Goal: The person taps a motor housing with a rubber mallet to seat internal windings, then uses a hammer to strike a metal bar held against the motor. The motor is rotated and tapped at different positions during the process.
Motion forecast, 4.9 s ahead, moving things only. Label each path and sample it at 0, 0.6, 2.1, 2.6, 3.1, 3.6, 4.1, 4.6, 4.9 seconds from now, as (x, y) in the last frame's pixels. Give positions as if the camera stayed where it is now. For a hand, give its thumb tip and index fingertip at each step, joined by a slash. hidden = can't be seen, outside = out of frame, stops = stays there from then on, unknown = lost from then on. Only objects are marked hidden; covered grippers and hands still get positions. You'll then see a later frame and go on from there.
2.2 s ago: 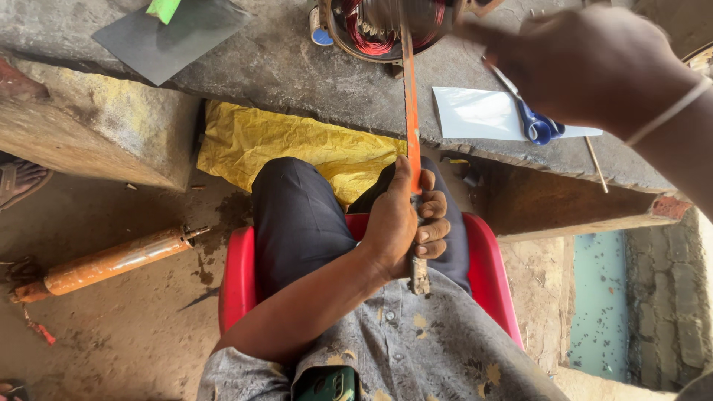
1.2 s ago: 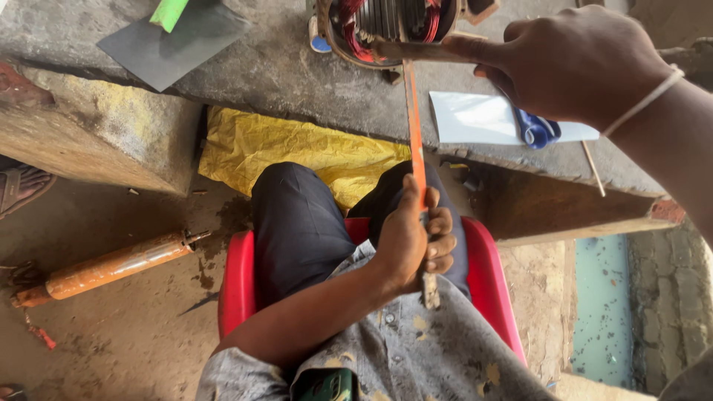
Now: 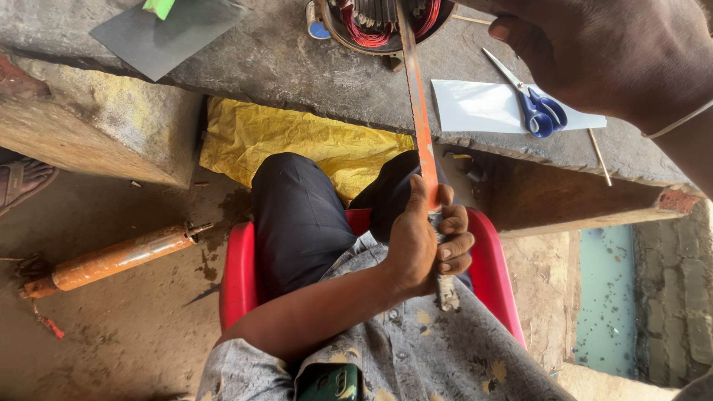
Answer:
orange hacksaw blade with wrapped handle: (424, 145) (414, 146) (426, 132) (426, 138) (394, 131) (414, 156) (413, 145) (415, 115) (414, 108)
metal rod with flared head: (490, 4) hidden hidden outside outside outside outside (466, 7) (478, 38)
left hand: (410, 177)/(444, 200) (402, 177)/(433, 205) (465, 176)/(447, 171) (468, 193)/(452, 181) (430, 183)/(420, 168) (450, 220)/(435, 205) (449, 210)/(435, 198) (446, 166)/(433, 161) (441, 146)/(431, 157)

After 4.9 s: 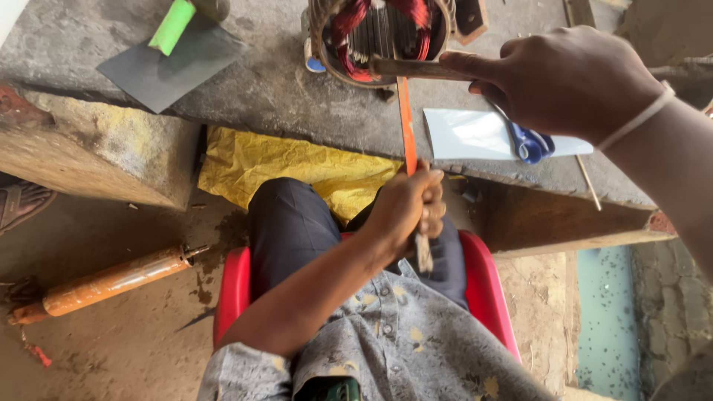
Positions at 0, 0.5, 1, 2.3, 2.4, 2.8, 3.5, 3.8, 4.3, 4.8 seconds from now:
orange hacksaw blade with wrapped handle: (408, 134) (388, 167) (396, 184) (394, 173) (391, 175) (384, 178) (393, 199) (388, 178) (383, 149) (387, 167)
metal rod with flared head: (468, 70) (471, 50) (464, 59) (519, 72) (516, 78) (496, 74) (493, 78) (461, 94) (463, 79) (460, 92)
left hand: (435, 171)/(425, 181) (376, 188)/(405, 211) (383, 208)/(417, 229) (395, 204)/(406, 219) (397, 212)/(403, 225) (390, 219)/(397, 235) (395, 251)/(411, 268) (386, 213)/(400, 235) (379, 172)/(390, 194) (386, 196)/(396, 213)
right hand: (478, 92)/(447, 64) (497, 83)/(471, 38) (488, 90)/(458, 49) (504, 94)/(531, 35) (508, 106)/(537, 54) (494, 102)/(518, 54) (493, 111)/(510, 70) (468, 130)/(474, 90) (470, 119)/(473, 72) (463, 136)/(471, 91)

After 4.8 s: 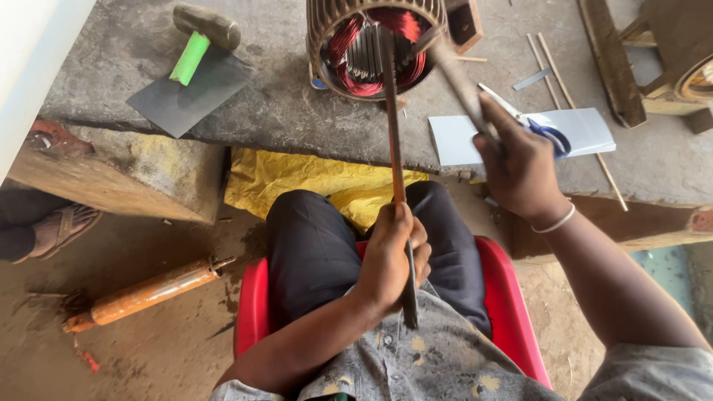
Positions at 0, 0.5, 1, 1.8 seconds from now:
orange hacksaw blade with wrapped handle: (398, 176) (383, 186) (377, 155) (278, 253)
metal rod with flared head: (468, 98) (460, 104) (425, 130) (477, 106)
left hand: (398, 205)/(409, 221) (386, 229)/(398, 245) (374, 178)/(387, 200) (236, 323)/(238, 323)
right hand: (474, 142)/(479, 96) (473, 145)/(484, 100) (442, 152)/(436, 117) (468, 105)/(484, 72)

